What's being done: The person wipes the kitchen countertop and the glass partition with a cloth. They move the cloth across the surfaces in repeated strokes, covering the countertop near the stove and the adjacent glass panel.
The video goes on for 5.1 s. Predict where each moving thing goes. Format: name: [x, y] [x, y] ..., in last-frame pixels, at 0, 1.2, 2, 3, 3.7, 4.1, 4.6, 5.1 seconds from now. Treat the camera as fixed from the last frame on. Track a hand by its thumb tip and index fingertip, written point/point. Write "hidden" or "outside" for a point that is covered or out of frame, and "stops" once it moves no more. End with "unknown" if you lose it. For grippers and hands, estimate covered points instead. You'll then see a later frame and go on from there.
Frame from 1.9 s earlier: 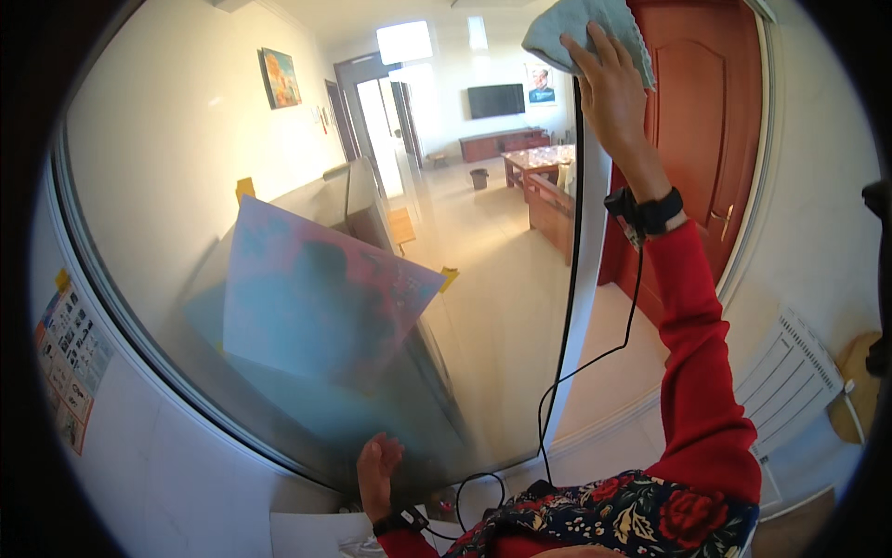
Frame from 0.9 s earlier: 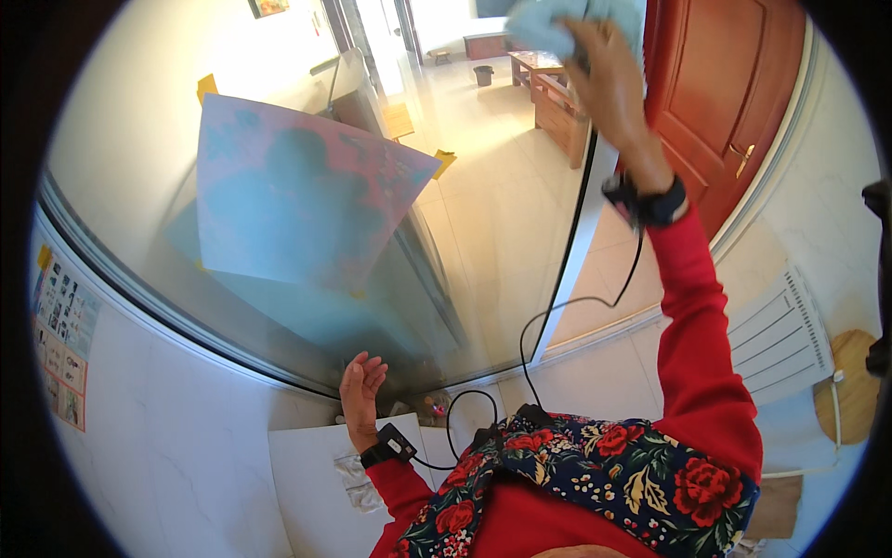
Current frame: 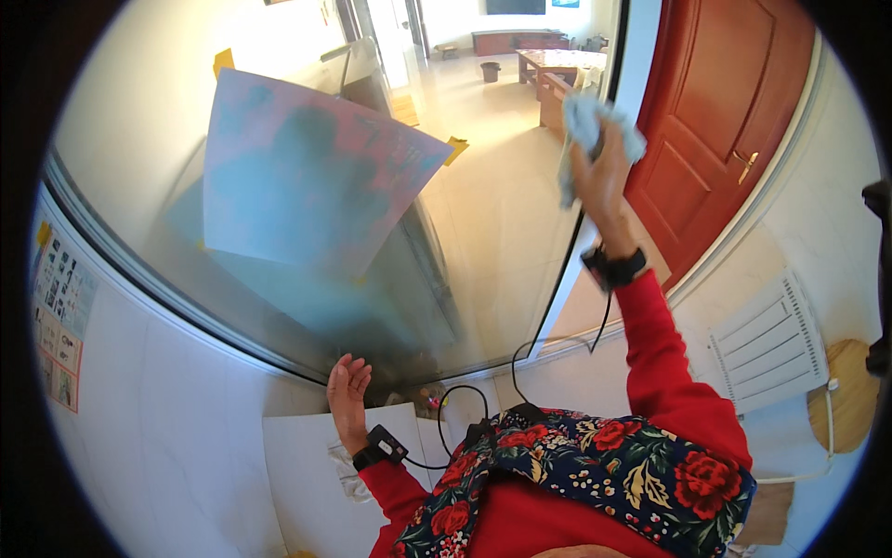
light blue cleaning cloth: [596, 139] [594, 122] [610, 104] [573, 215] [540, 306] [522, 331] [524, 316] [520, 321]
left hand: [340, 368]/[349, 356] [340, 371]/[348, 359] [340, 369]/[349, 359] [338, 372]/[347, 361] [338, 375]/[346, 365] [331, 386]/[340, 374] [342, 372]/[352, 362] [347, 364]/[357, 355]
right hand: [579, 139]/[595, 112] [566, 152]/[572, 117] [580, 108]/[599, 81] [558, 234]/[558, 217] [528, 312]/[527, 304] [525, 317]/[521, 316] [532, 288]/[528, 289] [524, 297]/[523, 299]

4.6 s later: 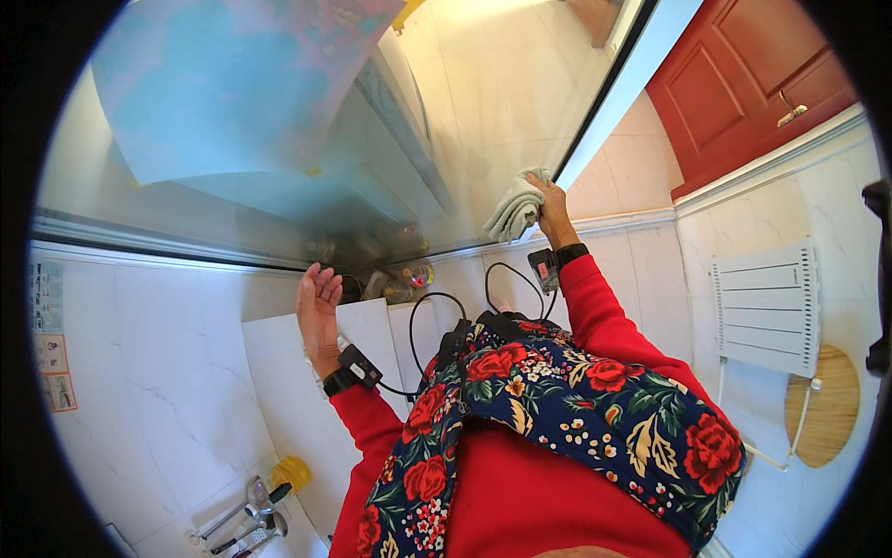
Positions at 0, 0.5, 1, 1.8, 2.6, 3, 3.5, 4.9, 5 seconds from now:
light blue cleaning cloth: [517, 206] [513, 210] [507, 205] [506, 209] [529, 191] [573, 102] [536, 191] [591, 82] [575, 115]
left hand: [303, 282]/[316, 266] [307, 274]/[320, 258] [305, 275]/[319, 259] [313, 260]/[327, 246] [313, 269]/[325, 256] [316, 266]/[327, 252] [312, 261]/[324, 247] unknown
right hand: [530, 176]/[526, 175] [520, 183]/[518, 184] [524, 178]/[522, 181] [522, 179]/[519, 185] [546, 158]/[543, 166] [598, 77]/[607, 87] [540, 180]/[554, 172] [594, 77]/[617, 57] [580, 109]/[599, 86]

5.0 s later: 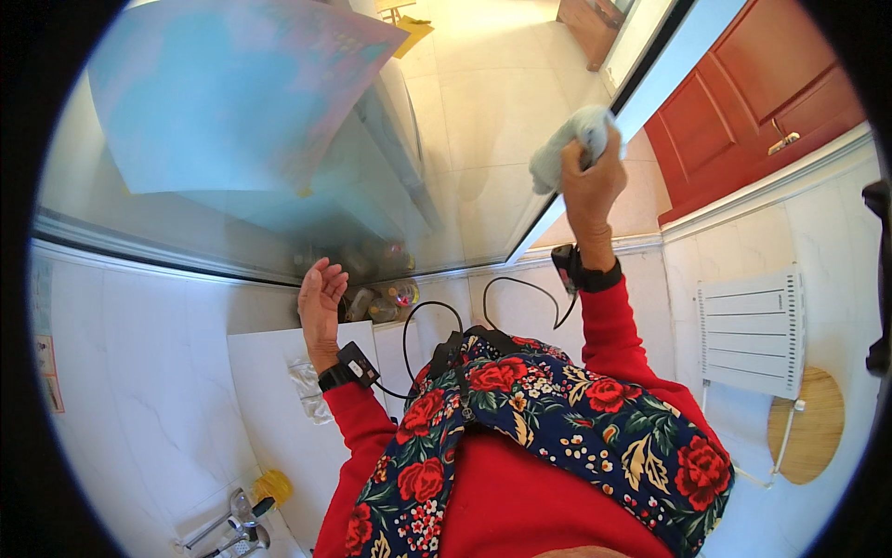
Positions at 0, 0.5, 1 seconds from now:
light blue cleaning cloth: [571, 146] [553, 199] [718, 79]
right hand: [576, 140]/[596, 119] [544, 198]/[555, 183] [711, 77]/[728, 69]

